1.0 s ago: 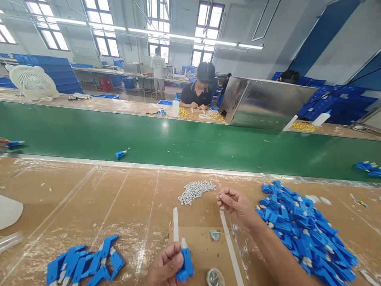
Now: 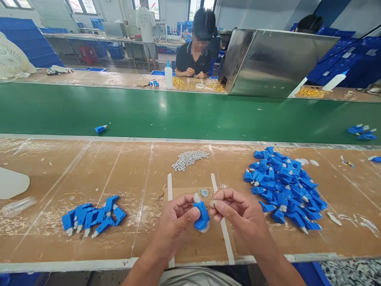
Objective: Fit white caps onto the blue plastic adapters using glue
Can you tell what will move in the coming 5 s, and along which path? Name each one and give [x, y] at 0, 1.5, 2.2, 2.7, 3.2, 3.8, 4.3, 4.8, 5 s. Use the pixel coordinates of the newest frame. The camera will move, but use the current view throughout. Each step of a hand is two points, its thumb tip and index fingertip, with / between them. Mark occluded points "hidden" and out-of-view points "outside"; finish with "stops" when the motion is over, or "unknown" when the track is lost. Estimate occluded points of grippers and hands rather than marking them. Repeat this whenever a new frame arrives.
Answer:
blue plastic adapter: [201, 215] [206, 215] [207, 218] [187, 213] [187, 193] [150, 130] stops
blue plastic adapter: hidden hidden hidden hidden hidden hidden [245, 174] [232, 181] [199, 202]
left hand: [199, 209]/[202, 204] [203, 212]/[204, 206] [207, 219]/[208, 207] [187, 214]/[196, 208] [194, 183]/[198, 187] [247, 159]/[242, 157] [254, 180]/[241, 177] [246, 187]/[233, 183] [209, 203]/[199, 198]
right hand: [217, 202]/[213, 202] [207, 211]/[205, 215] [208, 212]/[213, 214] [217, 214]/[219, 221] [227, 227]/[227, 232] [271, 232]/[260, 236] [270, 228]/[264, 237] [250, 233]/[247, 239] [219, 223]/[215, 217]

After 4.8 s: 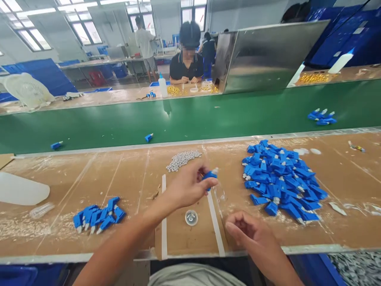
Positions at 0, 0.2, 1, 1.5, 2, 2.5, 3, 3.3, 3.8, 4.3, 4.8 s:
blue plastic adapter: [210, 176] [177, 198] [164, 202] [164, 203] [174, 221] [171, 222] [169, 224] [163, 219] [156, 211] [158, 212] [155, 213]
thin wooden glue stick: hidden hidden hidden [190, 219] [197, 209] [191, 217] [190, 216] [199, 210] hidden hidden hidden
left hand: [220, 181]/[211, 179] [186, 197]/[182, 194] [173, 200]/[173, 199] [171, 200]/[173, 199] [184, 211]/[190, 220] [183, 213]/[187, 223] [181, 214]/[186, 221] [173, 213]/[179, 218] [164, 209]/[171, 211] stops
right hand: [228, 224]/[230, 231] [204, 217]/[202, 212] [189, 221]/[184, 227] [193, 219]/[186, 221] [206, 206]/[208, 204] [198, 217]/[194, 218] [198, 216]/[194, 218] [204, 209]/[205, 210] [198, 176]/[199, 176] [198, 158]/[198, 160] [193, 163]/[197, 168]

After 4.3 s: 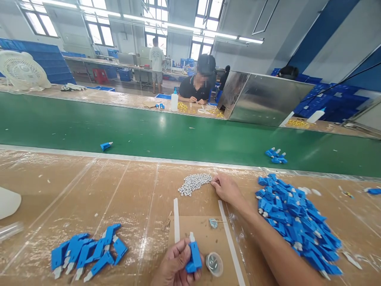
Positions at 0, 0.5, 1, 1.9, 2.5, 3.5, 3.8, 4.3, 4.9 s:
blue plastic adapter: [194, 256] [202, 264] [229, 253] [226, 255] [230, 253] [180, 146] [176, 140] stops
bunch of blue adapters: [276, 156] [276, 156] [276, 156] [276, 156] [276, 156] [276, 156] [276, 156] [240, 145] [251, 164]
small white cap: hidden [222, 192] [230, 240] hidden hidden hidden hidden hidden hidden
left hand: [191, 246]/[194, 249] [195, 248]/[198, 249] [213, 237]/[217, 237] [217, 244]/[219, 243] [223, 244]/[222, 247] [194, 153]/[191, 150] [226, 197]/[227, 202] [220, 183]/[214, 190] [222, 193]/[213, 202]
right hand: [214, 182]/[214, 184] [218, 189]/[220, 195] [234, 238]/[229, 240] [225, 244]/[223, 250] [229, 245]/[234, 250] [269, 233]/[267, 244] [249, 210]/[248, 215] [237, 148]/[239, 142] [242, 164]/[241, 162]

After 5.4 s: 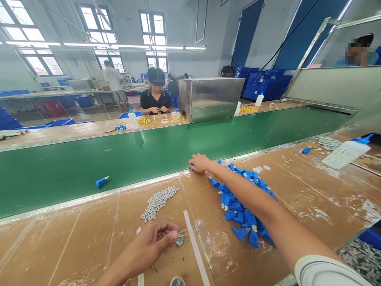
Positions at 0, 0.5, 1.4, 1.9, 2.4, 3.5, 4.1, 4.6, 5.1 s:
blue plastic adapter: hidden hidden hidden [256, 240] [254, 257] outside [160, 284] [154, 282] [152, 282]
left hand: [179, 232]/[178, 239] [179, 234]/[179, 242] [182, 250]/[182, 256] outside/[183, 279] outside [151, 282]/[156, 262] [155, 283]/[160, 263] [154, 279]/[153, 261] [156, 284]/[153, 267]
right hand: [192, 168]/[191, 164] [214, 167]/[213, 165] [213, 178]/[213, 173] [273, 246]/[250, 241] [260, 269]/[248, 255] [199, 271]/[195, 267] outside outside outside

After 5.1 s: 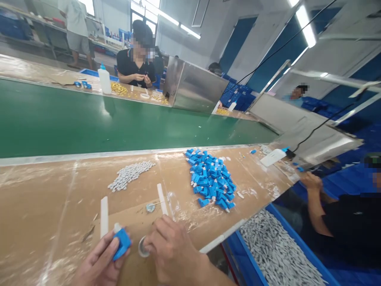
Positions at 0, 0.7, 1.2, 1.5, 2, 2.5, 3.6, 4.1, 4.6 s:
blue plastic adapter: [121, 242] [130, 257] [130, 264] [131, 264] [118, 266] [106, 268] hidden hidden hidden
thin wooden glue stick: hidden [161, 234] [151, 241] [150, 244] [154, 239] hidden hidden hidden hidden
small white cap: hidden hidden hidden hidden hidden hidden hidden [155, 196] [171, 224]
left hand: [126, 243]/[122, 230] [135, 245]/[146, 241] [136, 249]/[149, 242] [137, 251]/[149, 242] [124, 254]/[135, 244] [112, 255]/[122, 246] unknown
right hand: [157, 249]/[151, 251] [171, 227]/[166, 230] [161, 238]/[153, 240] [159, 240]/[151, 244] [162, 235]/[157, 238] [147, 206]/[145, 210] [127, 189]/[126, 185] [155, 201]/[154, 193] [170, 226]/[167, 225]

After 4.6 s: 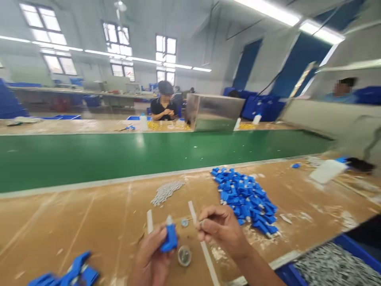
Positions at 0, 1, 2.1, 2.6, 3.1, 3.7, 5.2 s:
blue plastic adapter: hidden [179, 236] [173, 204] [158, 181] [148, 164] [148, 164] hidden
blue plastic adapter: hidden hidden hidden hidden hidden [229, 224] [173, 252]
small white cap: [199, 225] [190, 230] hidden hidden hidden hidden hidden
right hand: [198, 225]/[197, 227] [190, 229]/[190, 234] [203, 217]/[207, 228] [249, 237]/[253, 253] [252, 232]/[251, 234] [239, 228]/[228, 223] [200, 227]/[199, 232]

